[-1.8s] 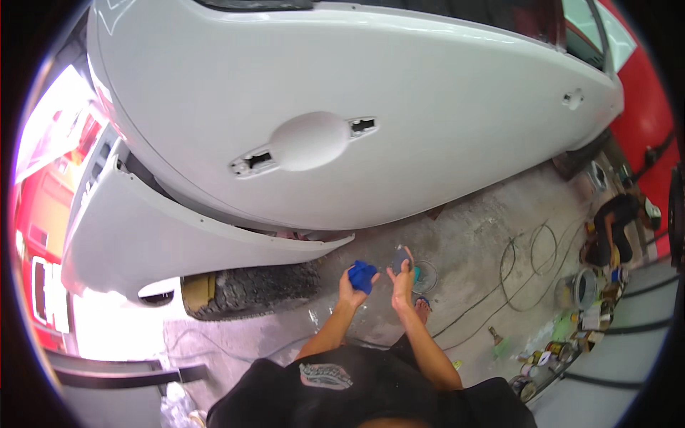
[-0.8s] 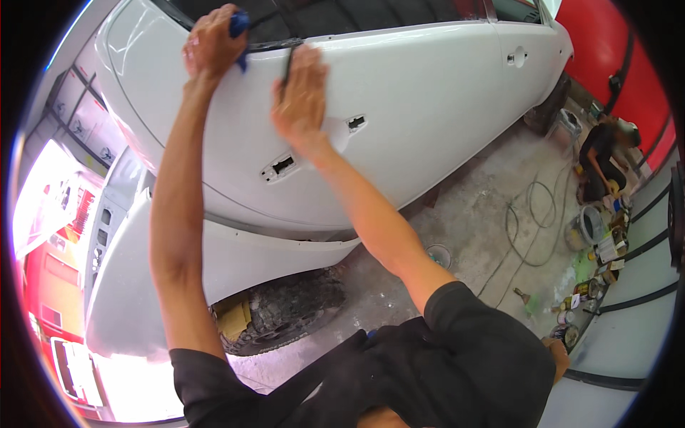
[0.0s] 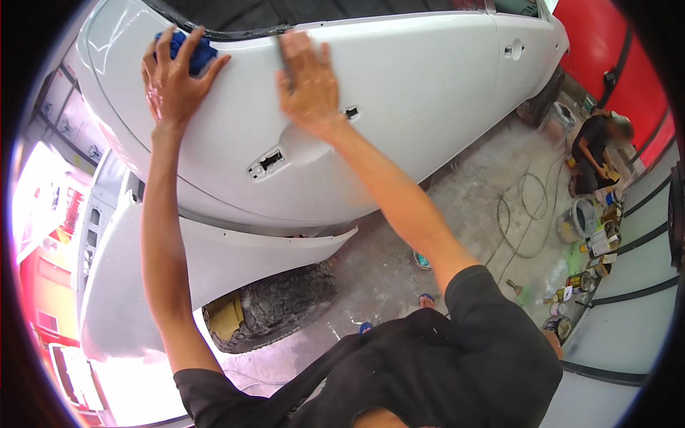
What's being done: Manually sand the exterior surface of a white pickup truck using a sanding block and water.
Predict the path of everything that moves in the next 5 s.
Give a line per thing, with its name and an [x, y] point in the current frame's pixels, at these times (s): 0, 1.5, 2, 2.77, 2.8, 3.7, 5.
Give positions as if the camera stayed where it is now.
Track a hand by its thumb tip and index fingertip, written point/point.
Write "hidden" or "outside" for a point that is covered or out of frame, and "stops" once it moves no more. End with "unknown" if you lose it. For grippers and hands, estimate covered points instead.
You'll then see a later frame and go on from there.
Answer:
blue cloth: [193, 51] [164, 51] [167, 48] [163, 50] [170, 45] [291, 29] [150, 112]
gray sanding block: [286, 62] [269, 63] [341, 56] [402, 56] [412, 55] [328, 64] [350, 79]
left hand: [213, 51]/[204, 25] [175, 43]/[164, 33] [175, 41]/[166, 32] [174, 44]/[167, 31] [176, 42]/[168, 28] [278, 34]/[282, 23] [150, 93]/[153, 79]
right hand: [281, 74]/[293, 37] [274, 82]/[270, 45] [327, 59]/[350, 29] [354, 67]/[382, 43] [371, 58]/[400, 39] [312, 76]/[344, 49] [353, 73]/[383, 46]

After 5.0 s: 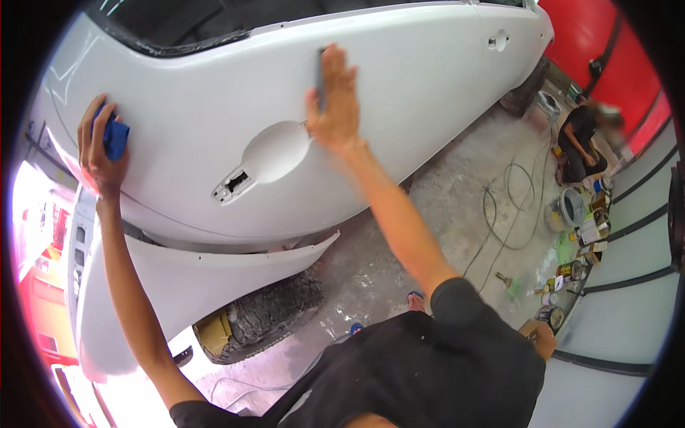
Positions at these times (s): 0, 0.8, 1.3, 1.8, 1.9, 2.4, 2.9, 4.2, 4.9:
blue cloth: [113, 137] [116, 135] [110, 138] [102, 155] [106, 150] [93, 164] [95, 174] [391, 4] [185, 75]
gray sanding block: [321, 80] [392, 31] [384, 29] [387, 31] [430, 16] [395, 32] [401, 42] [454, 21] [470, 19]
left hand: [112, 116]/[112, 101] [113, 114]/[113, 98] [109, 119]/[108, 105] [98, 135]/[95, 122] [101, 131]/[100, 118] [88, 146]/[86, 133] [90, 153]/[86, 141] [383, 7]/outside [186, 58]/[182, 54]
right hand: [324, 74]/[357, 42] [376, 32]/[397, 11] [373, 27]/[395, 13] [377, 33]/[395, 12] [419, 17]/[436, 7] [385, 32]/[410, 19] [401, 41]/[418, 21] [447, 22]/[459, 11] [461, 21]/[473, 17]

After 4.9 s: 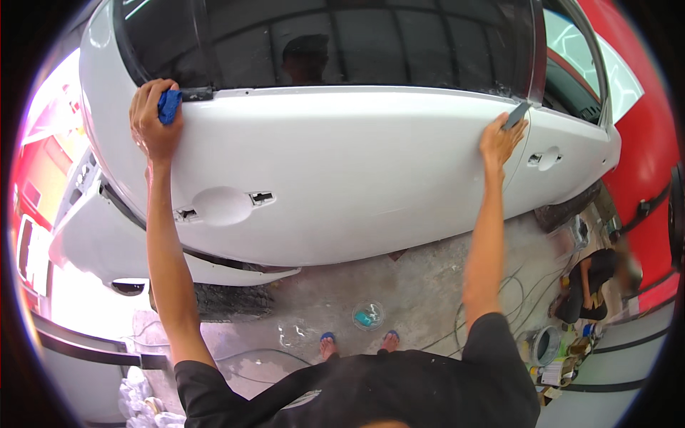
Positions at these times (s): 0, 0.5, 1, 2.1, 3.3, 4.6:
blue cloth: [168, 106] [158, 113] [153, 111] [151, 113] [156, 103] [148, 118]
gray sanding block: [516, 116] [497, 119] [508, 118] [472, 131] [482, 106] [444, 163]
left hand: [173, 88]/[170, 83] [164, 97]/[161, 92] [157, 93]/[157, 87] [153, 98]/[152, 89] [158, 92]/[159, 82] [151, 102]/[151, 92]
right hand: [503, 114]/[522, 114] [484, 120]/[508, 109] [495, 119]/[518, 115] [470, 129]/[493, 115] [467, 101]/[492, 99] [435, 159]/[465, 149]

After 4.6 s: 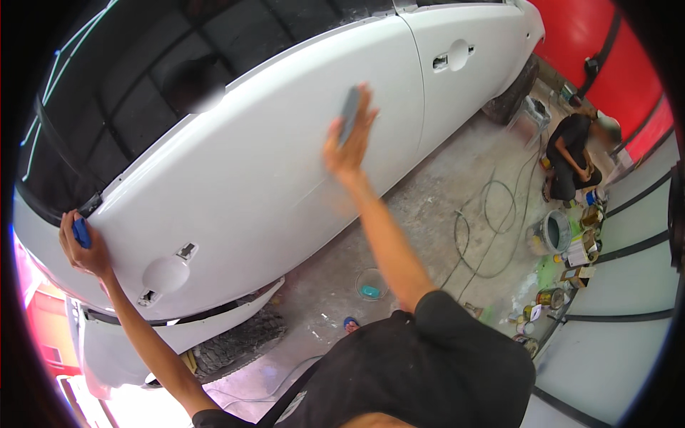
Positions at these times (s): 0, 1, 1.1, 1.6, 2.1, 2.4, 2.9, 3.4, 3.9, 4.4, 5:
blue cloth: [81, 232] [78, 237] [78, 237] [74, 242] [75, 242] [75, 242] [78, 237] [79, 232] [78, 230] [81, 227] [82, 193]
gray sanding block: [349, 114] [405, 115] [405, 114] [409, 75] [418, 113] [417, 101] [418, 109] [423, 77] [344, 142] [320, 143] [323, 139]
right hand: [335, 117]/[365, 89] [392, 114]/[418, 100] [391, 108]/[417, 95] [394, 76]/[419, 55] [404, 114]/[425, 91] [404, 103]/[426, 81] [404, 108]/[428, 91] [409, 72]/[436, 69] [330, 144]/[363, 119] [303, 151]/[340, 119] [296, 142]/[340, 123]

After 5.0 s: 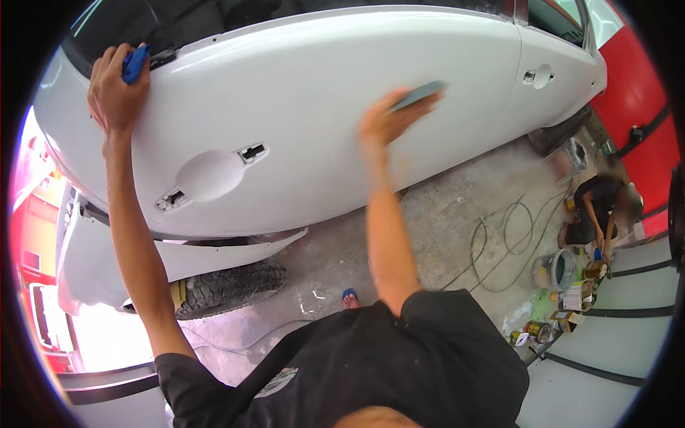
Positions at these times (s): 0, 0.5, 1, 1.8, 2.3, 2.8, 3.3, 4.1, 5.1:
blue cloth: [135, 64] [129, 59] [131, 62] [124, 75] [123, 77] [120, 81] [117, 83] [125, 77] [127, 75]
gray sanding block: [417, 96] [297, 153] [401, 83] [440, 86] [482, 75] [460, 95] [399, 132] [377, 77] [476, 39]
left hand: [140, 51]/[132, 52] [136, 49]/[128, 49] [139, 50]/[129, 49] [131, 61]/[124, 60] [130, 64]/[124, 62] [124, 66]/[119, 66] [123, 69]/[117, 69] [129, 65]/[124, 63] [130, 61]/[123, 63]
right hand: [396, 89]/[434, 90] [289, 150]/[339, 125] [388, 74]/[433, 68] [433, 77]/[463, 77] [476, 66]/[499, 73] [461, 84]/[483, 90] [409, 114]/[440, 116] [354, 80]/[402, 60] [456, 31]/[490, 39]

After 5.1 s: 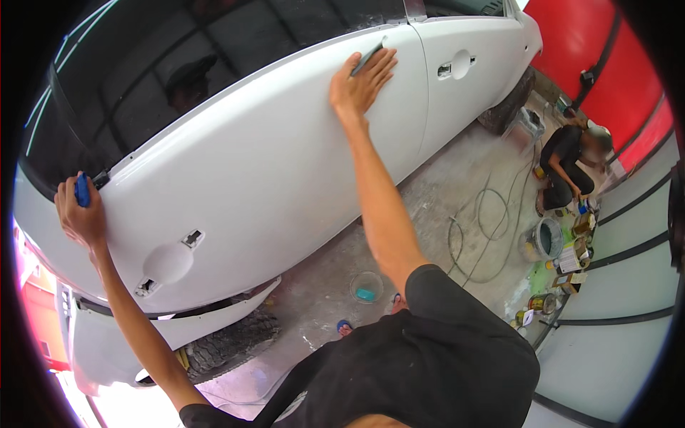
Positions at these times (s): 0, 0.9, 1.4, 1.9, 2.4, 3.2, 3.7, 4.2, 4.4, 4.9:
blue cloth: [82, 190] [80, 199] [81, 204] [80, 198] [77, 202] [75, 207] [76, 205] [80, 201] [70, 211] [76, 206]
gray sanding block: [367, 58] [288, 137] [349, 97] [377, 55] [305, 105] [345, 134] [374, 121] [396, 85] [392, 109] hidden
left hand: [81, 178]/[76, 180] [79, 184]/[75, 185] [81, 190]/[76, 191] [79, 186]/[73, 183] [75, 190]/[70, 188] [73, 192]/[69, 190] [75, 191]/[71, 190] [80, 189]/[76, 186] [68, 198]/[64, 196] [74, 194]/[71, 191]
right hand: [343, 60]/[383, 51] [298, 119]/[333, 88] [338, 98]/[363, 70] [361, 60]/[391, 41] [319, 89]/[356, 72] [334, 133]/[365, 111] [362, 121]/[390, 106] [386, 82]/[414, 70] [378, 109]/[404, 95] unknown

